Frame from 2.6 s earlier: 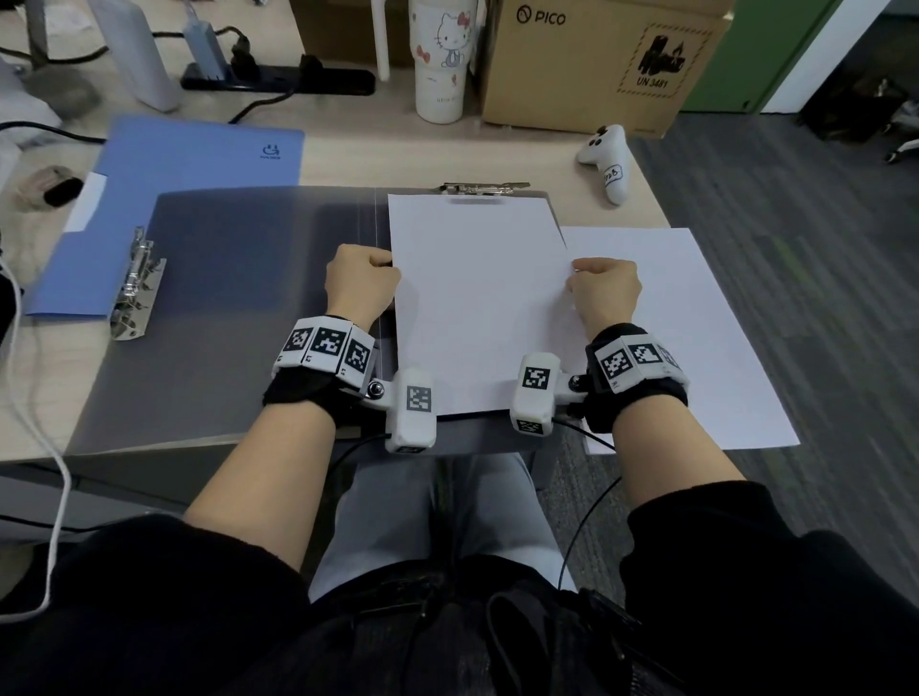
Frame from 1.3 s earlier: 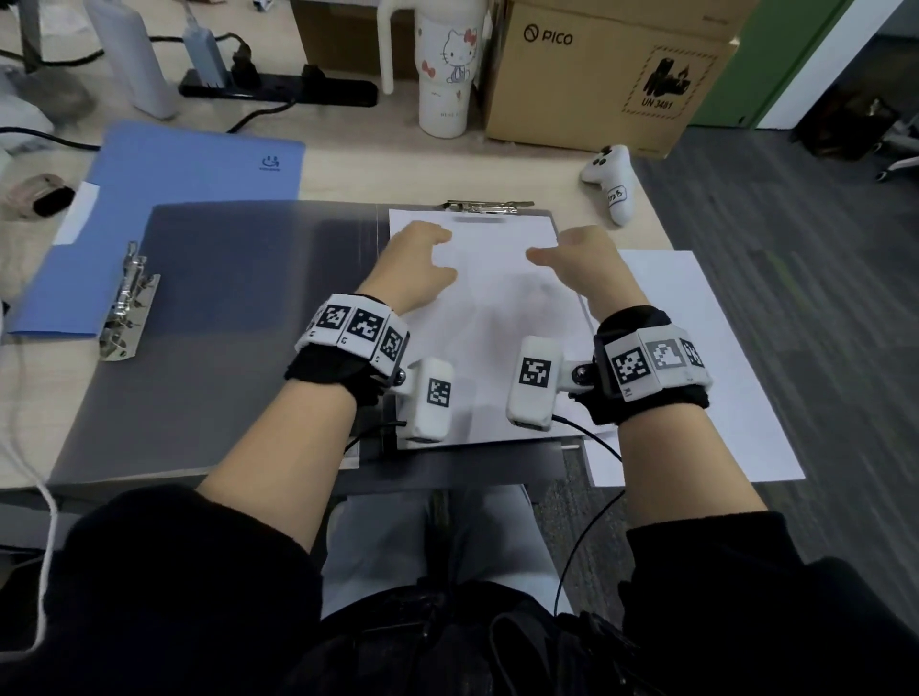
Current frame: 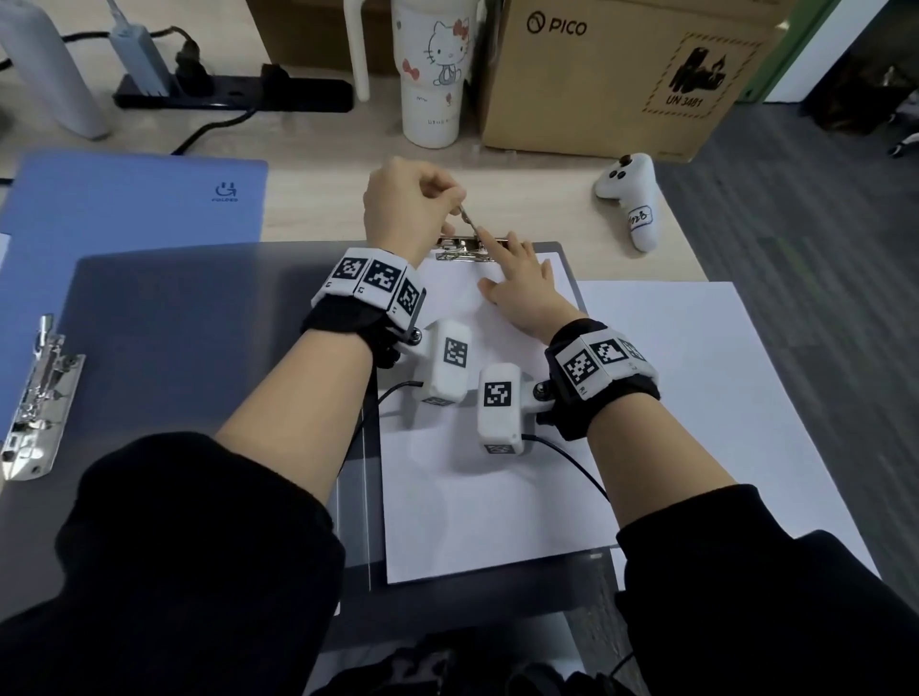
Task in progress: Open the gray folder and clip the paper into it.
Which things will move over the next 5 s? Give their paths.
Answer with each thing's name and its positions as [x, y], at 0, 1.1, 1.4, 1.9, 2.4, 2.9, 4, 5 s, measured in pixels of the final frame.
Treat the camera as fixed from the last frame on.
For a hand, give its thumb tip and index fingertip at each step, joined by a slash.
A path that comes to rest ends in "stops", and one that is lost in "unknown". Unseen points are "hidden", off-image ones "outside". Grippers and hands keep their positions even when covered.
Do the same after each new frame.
white paper sheets: [711, 416] [711, 416] [711, 416] [711, 416] [711, 416] [690, 410] [711, 404] [710, 402]
left hand: [462, 187]/[466, 194] [416, 241]/[420, 245] [416, 241]/[425, 239] [493, 330]/[489, 312] [621, 446]/[618, 425] [697, 477]/[697, 453] [766, 443]/[771, 448] [764, 440]/[750, 427]
right hand: [487, 281]/[479, 230] [487, 277]/[475, 232] [489, 285]/[483, 234] [529, 346]/[518, 309] [689, 433]/[673, 409] [776, 485]/[798, 474] [757, 459]/[774, 441] [774, 462]/[785, 433]

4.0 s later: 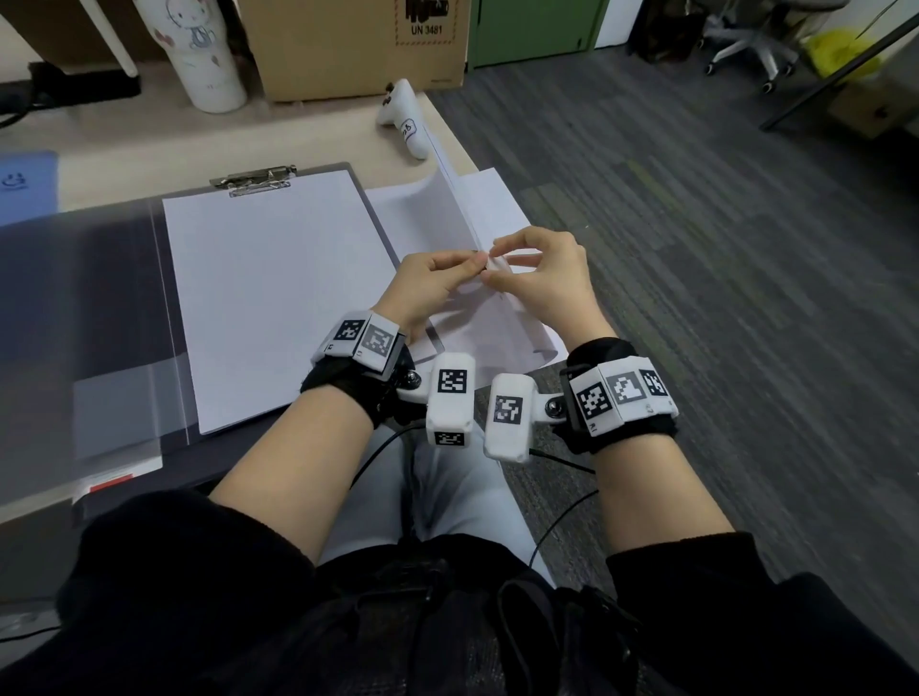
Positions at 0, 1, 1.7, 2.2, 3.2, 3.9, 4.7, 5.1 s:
white paper sheets: [467, 251] [468, 251] [467, 251] [473, 250] [438, 72] [317, 85] [62, 250] [41, 334]
left hand: [487, 256]/[495, 261] [485, 255]/[488, 255] [486, 257]/[488, 256] [481, 262]/[486, 266] [341, 138]/[346, 141] [145, 170]/[179, 189] outside outside
right hand: [482, 269]/[491, 253] [489, 265]/[494, 244] [489, 265]/[494, 244] [500, 266]/[513, 230] [558, 149]/[543, 138] [376, 196]/[384, 192] [130, 237]/[117, 213] [126, 316]/[124, 310]

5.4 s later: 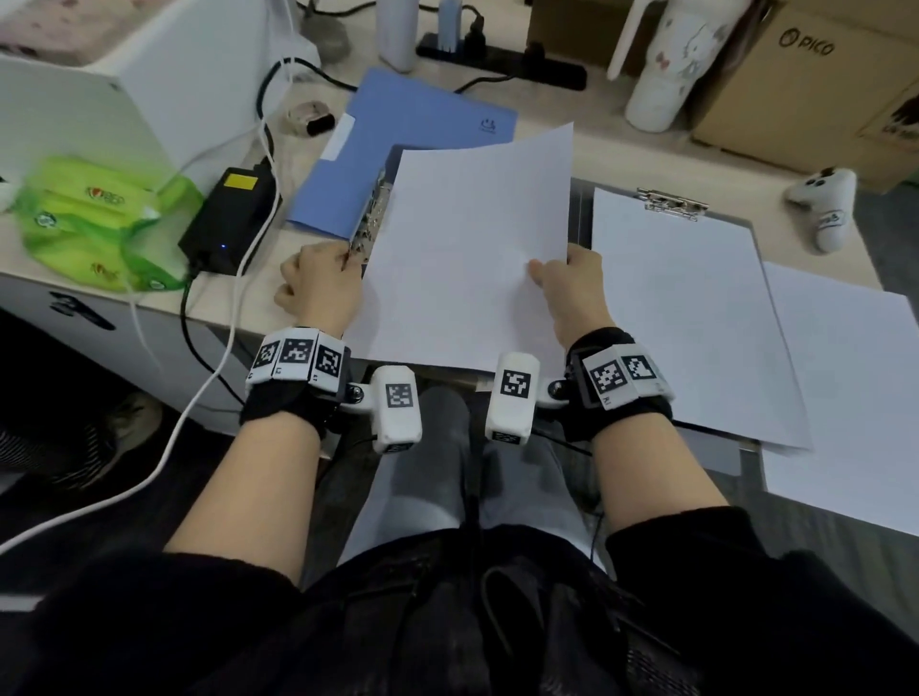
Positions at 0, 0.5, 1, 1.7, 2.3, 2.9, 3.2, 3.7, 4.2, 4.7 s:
gray folder with metal clips: [580, 222] [580, 222] [580, 222] [580, 222] [580, 222] [580, 222] [580, 222] [580, 222] [576, 262] [558, 265]
white paper sheets: [467, 255] [459, 252] [457, 251] [466, 257] [464, 258] [464, 258] [464, 258] [464, 258] [458, 240] [586, 215]
left hand: [348, 259]/[358, 265] [348, 271]/[358, 256] [354, 273]/[356, 247] [382, 241]/[386, 225] [370, 171]/[372, 216] [355, 233]/[350, 245] [362, 242]/[349, 243] [361, 247]/[361, 255] [343, 221]/[362, 194] [535, 160]/[568, 136]
right hand: [535, 272]/[534, 268] [520, 262]/[526, 253] [500, 266]/[535, 243] [475, 288]/[552, 249] [474, 290]/[553, 248] [476, 289]/[553, 249] [476, 289]/[555, 247] [476, 288]/[551, 250] [454, 292]/[525, 258] [582, 220]/[575, 197]

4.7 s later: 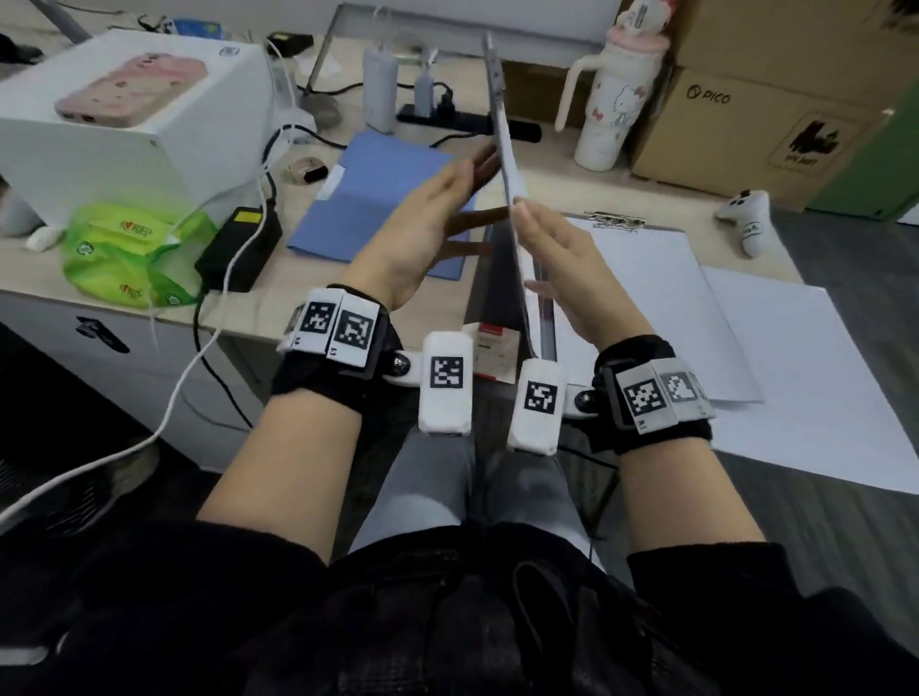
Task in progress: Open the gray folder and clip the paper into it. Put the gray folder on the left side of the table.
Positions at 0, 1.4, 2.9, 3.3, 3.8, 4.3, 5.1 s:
gray folder with metal clips: [510, 265] [632, 298] [420, 200] [402, 183] [401, 190] stops
white paper sheets: [653, 304] [615, 387] hidden hidden hidden hidden hidden
white paper sheets: [520, 215] [623, 378] [405, 288] [393, 270] [393, 278] [397, 280] [350, 261]
left hand: [468, 168]/[495, 154] [592, 296]/[542, 284] [335, 218]/[338, 199] [313, 200]/[327, 181] [311, 203]/[329, 187] [322, 215]/[332, 198] [473, 254]/[482, 240]
right hand: [509, 211]/[511, 203] [746, 362]/[756, 355] [482, 232]/[481, 230] [459, 213]/[461, 228] [459, 219]/[470, 229] [456, 225]/[471, 226] [527, 246]/[528, 238]

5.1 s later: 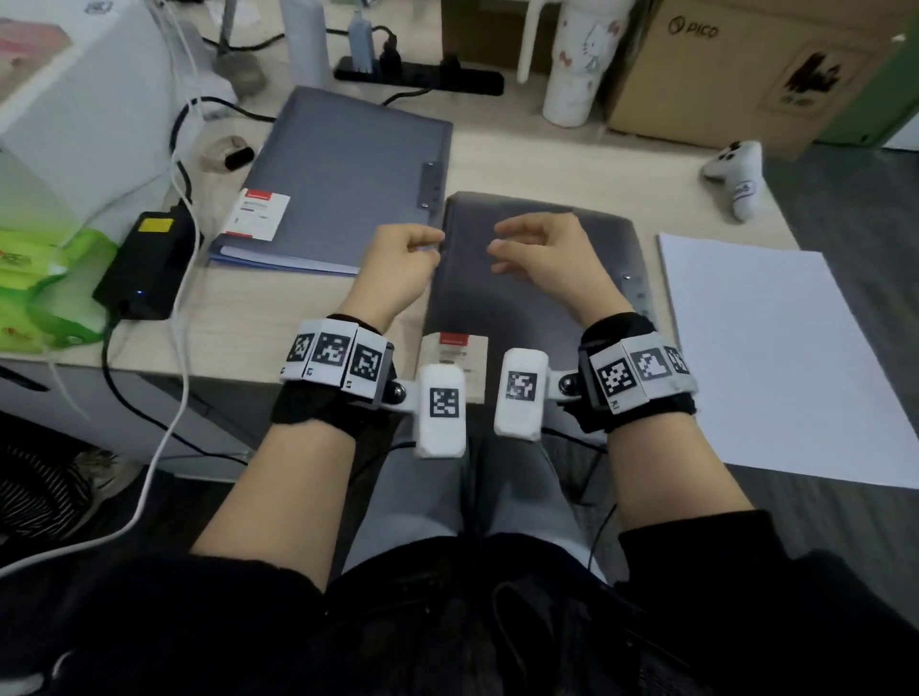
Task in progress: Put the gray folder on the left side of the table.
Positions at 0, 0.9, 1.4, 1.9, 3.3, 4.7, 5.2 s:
gray folder with metal clips: [531, 301] [596, 317] [608, 284] [517, 253] [440, 286] [460, 304] [460, 304]
left hand: [428, 254]/[439, 234] [497, 310]/[494, 274] [503, 297]/[494, 269] [472, 240]/[479, 256] [193, 304]/[210, 278] [218, 221]/[231, 237] [246, 220]/[257, 205]
right hand: [490, 242]/[491, 230] [723, 339]/[700, 303] [724, 237]/[703, 233] [552, 106]/[556, 74] [307, 253]/[338, 205] [326, 303]/[372, 228] [325, 303]/[372, 228]

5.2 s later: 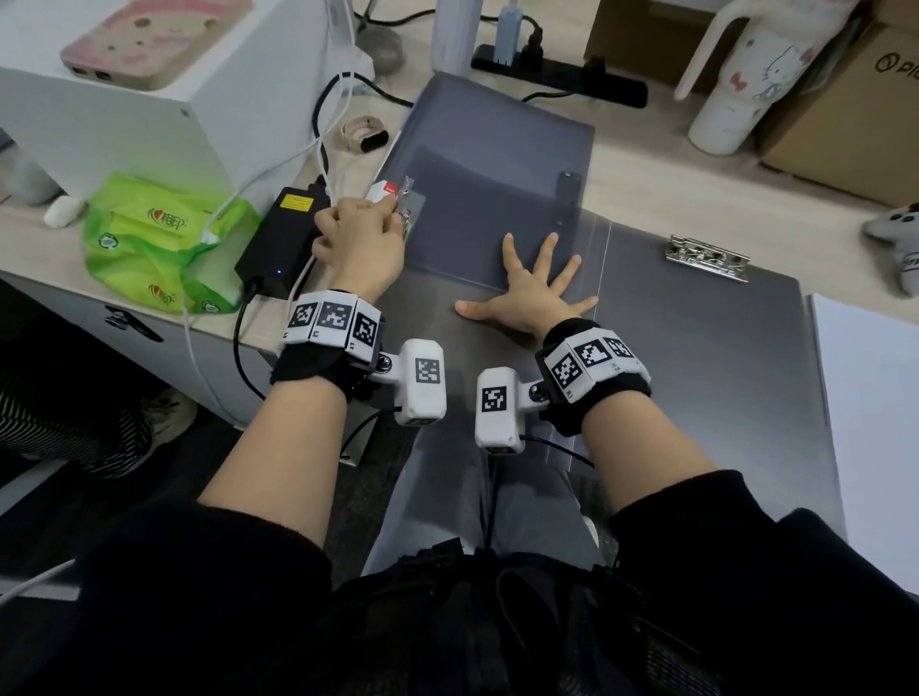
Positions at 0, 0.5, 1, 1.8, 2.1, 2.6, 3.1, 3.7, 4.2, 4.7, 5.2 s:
white paper sheets: [873, 431] [873, 431] [873, 431] [873, 431] [873, 431] [873, 431] [873, 431] [873, 431] [846, 420] [858, 413] [864, 398]
left hand: [391, 215]/[399, 199] [469, 212]/[470, 190] [642, 244]/[643, 258] [668, 240]/[670, 243] [684, 235]/[685, 231] [755, 235]/[763, 237] [783, 233]/[777, 211] [833, 373]/[836, 369] outside outside outside
right hand: [450, 312]/[506, 239] [497, 278]/[528, 242] [689, 278]/[720, 270] [670, 311]/[766, 283] [669, 308]/[765, 283] [677, 310]/[762, 284] [703, 305]/[764, 284] [880, 407]/[854, 403] outside outside outside

